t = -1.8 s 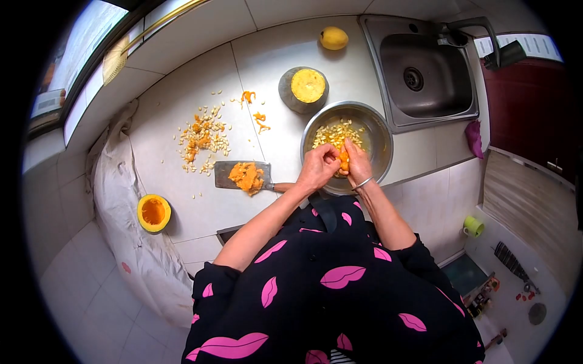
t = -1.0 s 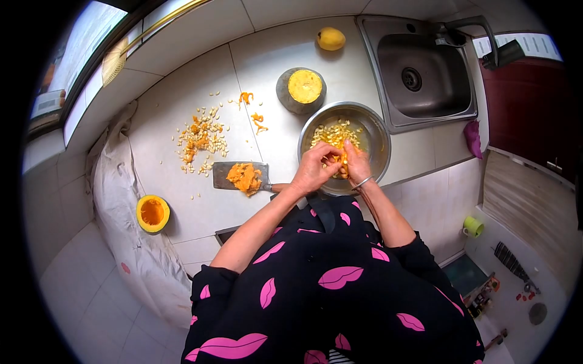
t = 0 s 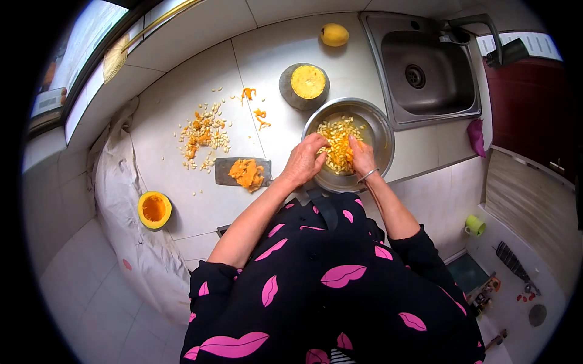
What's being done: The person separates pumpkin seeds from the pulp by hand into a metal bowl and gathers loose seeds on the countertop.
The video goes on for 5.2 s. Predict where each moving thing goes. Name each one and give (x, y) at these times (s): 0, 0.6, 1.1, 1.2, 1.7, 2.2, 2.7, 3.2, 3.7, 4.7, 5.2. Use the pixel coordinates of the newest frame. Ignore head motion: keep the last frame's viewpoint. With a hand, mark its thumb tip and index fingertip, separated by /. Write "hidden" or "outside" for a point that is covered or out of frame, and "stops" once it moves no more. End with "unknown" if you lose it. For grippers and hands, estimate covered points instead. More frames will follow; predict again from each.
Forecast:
large clump of orange pumpkin pulp: (349, 153) (345, 155) (350, 162) (348, 161) (354, 160) (348, 163) (346, 162) (345, 167) (344, 164) (349, 169) (347, 170)
left hand: (324, 153)/(327, 146) (317, 155)/(320, 148) (310, 165)/(310, 160) (308, 166)/(309, 162) (324, 160)/(324, 155) (345, 163)/(348, 150) (338, 162)/(339, 154) (340, 162)/(342, 157) (351, 170)/(351, 154) (349, 164)/(350, 168) (349, 166)/(351, 170)
right hand: (351, 136)/(346, 145) (340, 148)/(335, 147) (346, 148)/(341, 153) (342, 153)/(338, 155) (360, 140)/(347, 153) (355, 142)/(340, 147) (345, 164)/(337, 155) (346, 160)/(342, 169) (354, 156)/(342, 161) (351, 159)/(347, 153) (350, 156)/(345, 157)

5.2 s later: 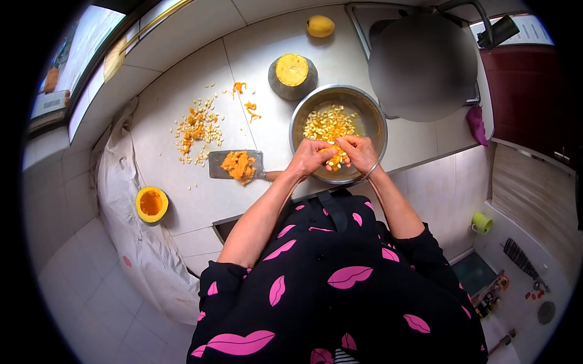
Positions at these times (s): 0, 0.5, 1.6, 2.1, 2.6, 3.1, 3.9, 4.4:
right hand: (338, 142)/(334, 144) (343, 153)/(337, 142) (340, 145)/(339, 151) (341, 147)/(338, 147) (336, 151)/(335, 152) (337, 152)/(335, 155) (343, 148)/(340, 154) (341, 151)/(338, 148)

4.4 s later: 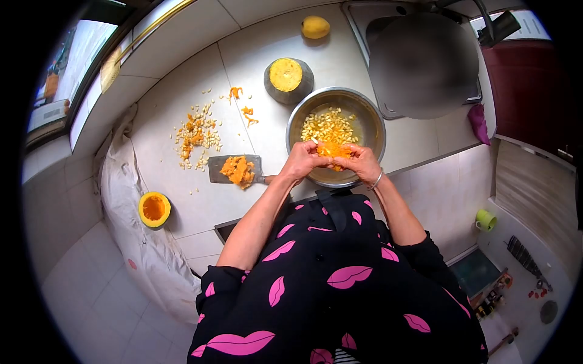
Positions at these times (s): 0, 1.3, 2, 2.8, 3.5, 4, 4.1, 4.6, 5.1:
left hand: (331, 159)/(332, 150) (328, 150)/(329, 148) (326, 142)/(328, 151) (325, 146)/(326, 144) (324, 147)/(326, 147) (325, 144)/(327, 146) (323, 143)/(326, 145) (326, 149)/(327, 149) (323, 151)/(325, 140)

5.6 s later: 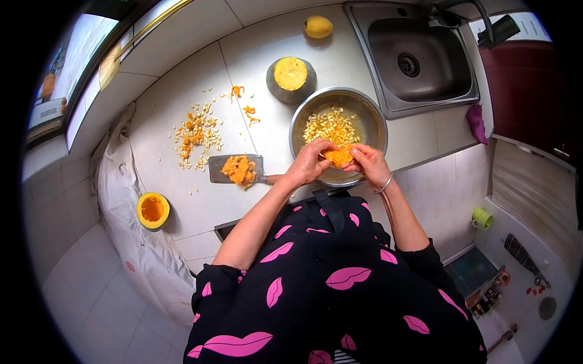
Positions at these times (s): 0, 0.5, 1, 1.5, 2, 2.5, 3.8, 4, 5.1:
left hand: (329, 161)/(336, 148) (334, 153)/(335, 153) (334, 151)/(337, 152) (335, 156)/(335, 155) (333, 150)/(333, 153) (334, 152)/(334, 158) (328, 147)/(336, 153) stops
right hand: (352, 151)/(344, 147) (349, 150)/(342, 144) (342, 155)/(341, 148) (341, 150)/(338, 148) (342, 148)/(339, 147) (337, 150)/(336, 151) (345, 146)/(340, 142) stops

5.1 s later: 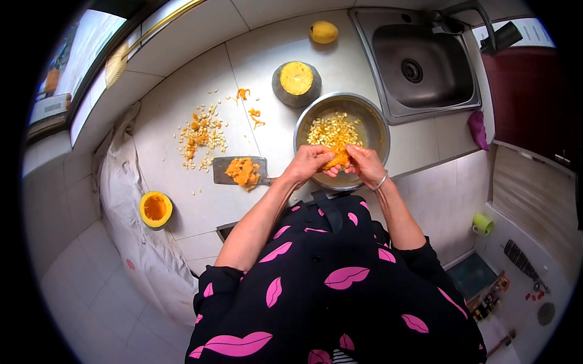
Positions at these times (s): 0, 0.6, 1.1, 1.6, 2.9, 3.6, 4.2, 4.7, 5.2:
large clump of orange pumpkin pulp: (338, 158) (337, 158) (334, 159) (333, 160) (320, 143) (283, 152) (242, 170) stops
left hand: (333, 153)/(338, 157) (332, 162)/(336, 162) (329, 161)/(327, 157) (324, 165)/(323, 162) (330, 158)/(332, 155) (282, 161)/(283, 158) (241, 190)/(239, 180) (192, 158)/(190, 153) (202, 140)/(198, 138)
right hand: (346, 148)/(341, 152) (344, 159)/(341, 159) (342, 157)/(337, 158) (336, 170)/(332, 162) (344, 165)/(338, 168) (354, 161)/(348, 159) (345, 156)/(340, 154) (346, 152)/(339, 153) (342, 152)/(336, 153)

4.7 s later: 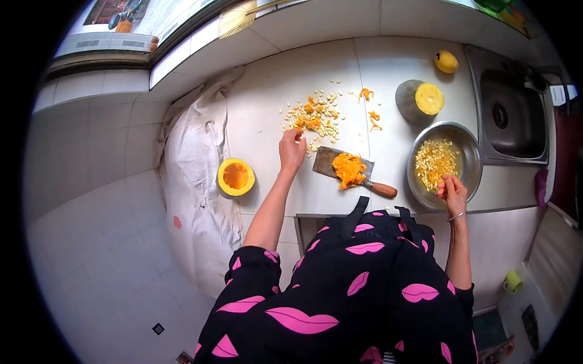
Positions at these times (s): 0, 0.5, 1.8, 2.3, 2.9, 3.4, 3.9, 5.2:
small clump of seedy pumpkin pulp: (303, 124) (311, 123) (447, 183) (445, 184) (446, 184) (444, 185) (443, 189) (446, 196)
small clump of seedy pumpkin pulp: (310, 106) (310, 106) (310, 106) (297, 120) (300, 110) (289, 127) (290, 125) (446, 189)
curled strand of orange pumpkin fiber: (366, 94) (366, 94) (366, 94) (366, 94) (366, 94) (366, 94) (366, 94) (369, 111)
left hand: (303, 139)/(301, 133) (313, 124)/(310, 122) (317, 124)/(316, 120) (299, 120)/(296, 118) (306, 110)/(305, 109) (293, 127)/(291, 124) (296, 128)/(295, 125) (376, 126)/(376, 118)

